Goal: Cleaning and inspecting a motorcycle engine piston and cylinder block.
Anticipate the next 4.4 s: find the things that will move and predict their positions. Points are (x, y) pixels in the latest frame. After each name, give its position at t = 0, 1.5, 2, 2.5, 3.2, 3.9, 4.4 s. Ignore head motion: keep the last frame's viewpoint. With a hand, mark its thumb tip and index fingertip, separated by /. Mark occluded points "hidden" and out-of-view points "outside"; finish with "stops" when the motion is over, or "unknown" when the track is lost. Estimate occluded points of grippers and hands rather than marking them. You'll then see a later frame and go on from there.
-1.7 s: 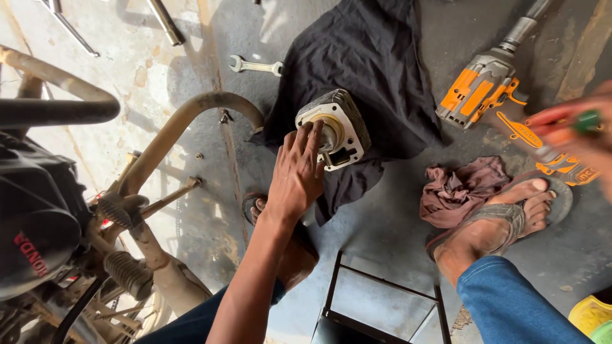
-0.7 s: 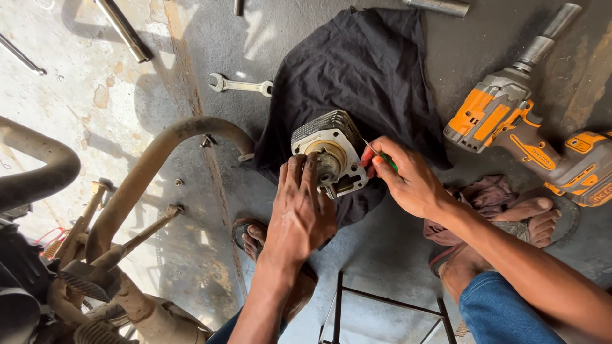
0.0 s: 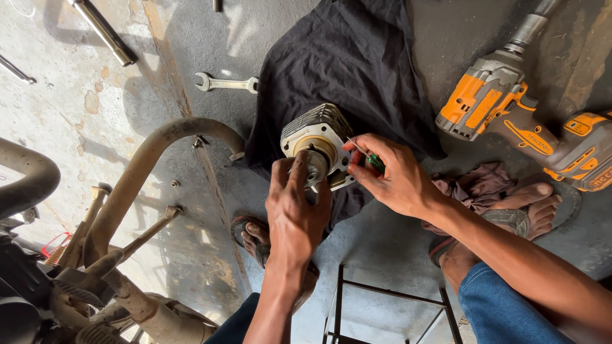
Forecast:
silver engine piston with wrist pin: (313, 167) (352, 264) (355, 257) (353, 264) (357, 263) (366, 264) (359, 256)
small green-handled screwdriver: (369, 158) hidden hidden hidden (394, 252) (407, 249) (409, 248)
left hand: (319, 180)/(304, 149) (334, 275)/(357, 234) (334, 266)/(354, 233) (339, 277)/(354, 235) (361, 289)/(363, 238) (373, 281)/(367, 241) (363, 279)/(358, 233)
right hand: (352, 168)/(345, 144) (374, 303)/(348, 233) (373, 291)/(346, 225) (377, 295)/(356, 240) (376, 295)/(368, 235) (380, 288)/(377, 230) (378, 292)/(374, 228)

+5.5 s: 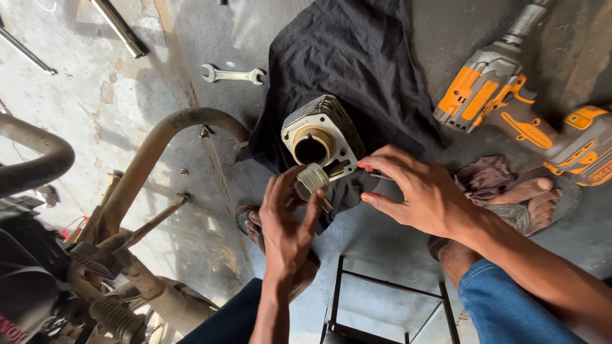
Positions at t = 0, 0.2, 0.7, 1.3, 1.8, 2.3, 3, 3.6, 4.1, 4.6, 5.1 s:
silver engine piston with wrist pin: (312, 182) (311, 172) (289, 171) (313, 152) (311, 152) (314, 154) (314, 167) (310, 166) (310, 174) (326, 171) (327, 170)
small green-handled screwdriver: (382, 177) (384, 179) (377, 166) (380, 165) (383, 167) (437, 218) (556, 330) outside (444, 266) (373, 164) (361, 163)
left hand: (326, 192)/(312, 167) (317, 185)/(308, 159) (299, 185)/(292, 157) (318, 166)/(304, 140) (320, 164)/(304, 138) (321, 167)/(308, 139) (324, 176)/(306, 154) (310, 185)/(285, 155) (309, 186)/(287, 158) (322, 190)/(313, 153) (316, 186)/(312, 147)
right hand: (365, 207)/(364, 165) (371, 198)/(369, 171) (392, 179)/(379, 157) (402, 167)/(384, 151) (382, 172)/(379, 157) (350, 159)/(346, 135) outside/(501, 322) outside (427, 269)/(406, 253) (385, 183)/(361, 154) (373, 177)/(354, 153)

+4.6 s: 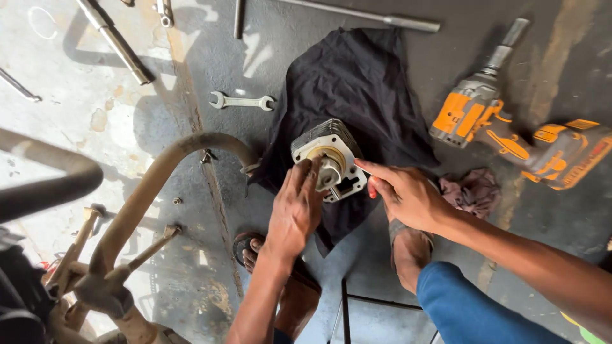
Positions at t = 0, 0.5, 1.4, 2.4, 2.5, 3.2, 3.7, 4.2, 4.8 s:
silver engine piston with wrist pin: (327, 173) (329, 171) (330, 182) (325, 186) (325, 186) (324, 180) (330, 178) (331, 178) (331, 188)
small green-handled screwdriver: (364, 169) (355, 168) (333, 165) hidden hidden hidden (350, 165) (342, 159) hidden
left hand: (321, 192)/(318, 156) (316, 188)/(318, 150) (329, 190)/(313, 172) (322, 190)/(309, 178) (320, 190)/(308, 178) (335, 197)/(309, 172) (330, 194)/(314, 168) (337, 197)/(319, 165) (344, 201)/(304, 187)
right hand: (374, 184)/(354, 161) (365, 179)/(348, 160) (355, 166)/(332, 163) (337, 180)/(317, 167) (334, 178)/(323, 169) (366, 203)/(336, 169) (369, 173)/(352, 166) (359, 167)/(342, 157) (359, 181)/(331, 174)

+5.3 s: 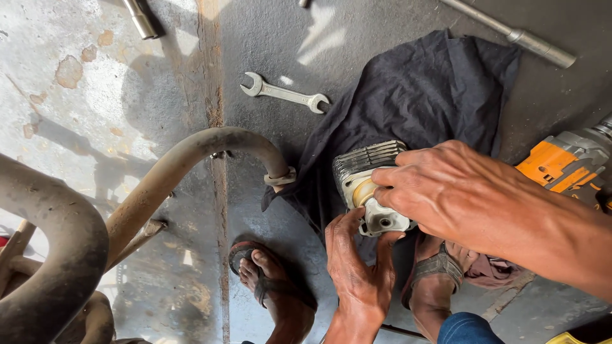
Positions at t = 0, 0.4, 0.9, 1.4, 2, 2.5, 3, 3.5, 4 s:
silver engine piston with wrist pin: (383, 216) (385, 216) (390, 215) (392, 210) (391, 211) (390, 211) (394, 211) (393, 215) (397, 218)
small green-handled screwdriver: hidden hidden (443, 203) (422, 219) (395, 219) (391, 219) (393, 221) (413, 213) (398, 213)
left hand: (398, 233)/(361, 209) (393, 232)/(367, 208) (400, 227)/(378, 201) (397, 227)/(384, 198) (386, 229)/(388, 198) (387, 229)/(387, 197) (396, 228)/(387, 195) (391, 225)/(384, 195) (393, 227)/(394, 191)
right hand: (411, 214)/(390, 198) (427, 208)/(396, 189) (429, 203)/(414, 184) (433, 231)/(418, 210) (407, 247)/(395, 220) (397, 253)/(399, 225) (400, 252)/(401, 226) (422, 229)/(415, 209) (412, 238)/(405, 218)

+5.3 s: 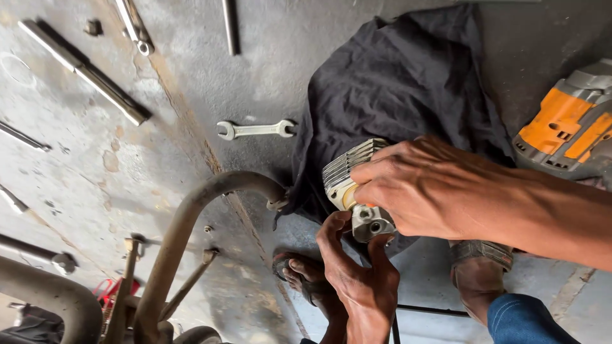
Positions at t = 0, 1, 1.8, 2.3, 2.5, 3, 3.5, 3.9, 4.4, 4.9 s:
silver engine piston with wrist pin: (371, 222) (363, 218) (359, 211) (369, 214) (377, 217) (382, 217) (388, 219) (374, 222) (358, 212) (353, 207)
small green-handled screwdriver: hidden hidden (369, 178) (413, 186) (410, 204) (407, 222) (413, 220) (424, 219) (386, 179) (387, 175)
left hand: (376, 235)/(339, 216) (375, 232)/(337, 218) (363, 232)/(342, 205) (371, 233)/(349, 206) (382, 231)/(361, 199) (379, 228)/(372, 202) (381, 230)/(378, 206) (366, 232)/(363, 201) (358, 238)/(337, 196) (355, 229)/(332, 193)
right hand: (395, 201)/(382, 205) (395, 224)/(363, 200) (398, 195)/(390, 188) (412, 196)/(396, 177) (431, 217)/(411, 195) (429, 246)/(414, 224) (430, 240)/(416, 218) (443, 237)/(435, 225) (357, 220)/(373, 186) (361, 204)/(370, 176)

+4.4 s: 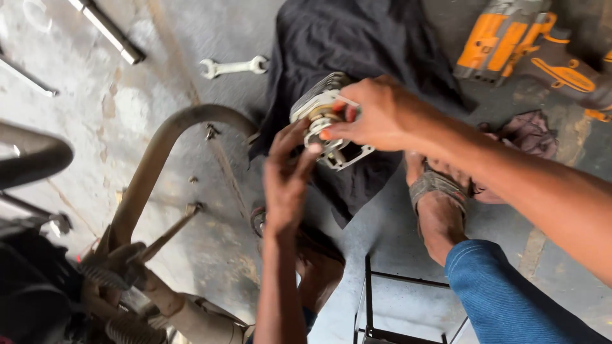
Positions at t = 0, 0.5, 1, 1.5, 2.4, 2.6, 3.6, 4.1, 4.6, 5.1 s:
silver engine piston with wrist pin: (325, 131) (322, 131) (321, 129) (325, 134) (322, 133) (318, 137) hidden hidden (311, 112) (316, 102)
small green-handled screwdriver: (350, 103) (351, 102) (367, 110) (344, 160) (339, 154) (337, 155) (340, 152) (346, 154) (374, 164) (341, 107)
left hand: (323, 148)/(308, 117) (321, 143)/(304, 116) (322, 162)/(291, 127) (322, 158)/(292, 133) (328, 158)/(291, 129) (322, 161)/(288, 132) (329, 89)/(318, 92) (324, 68)/(306, 70) (309, 92)/(295, 91) (333, 119)/(301, 90)
right hand: (324, 137)/(340, 116) (329, 130)/(339, 110) (351, 135)/(356, 127) (348, 174)/(343, 178) (342, 164)/(338, 169) (342, 165)/(338, 170) (345, 163)/(340, 169) (348, 167)/(339, 160) (360, 168)/(360, 175) (362, 123)/(343, 100)

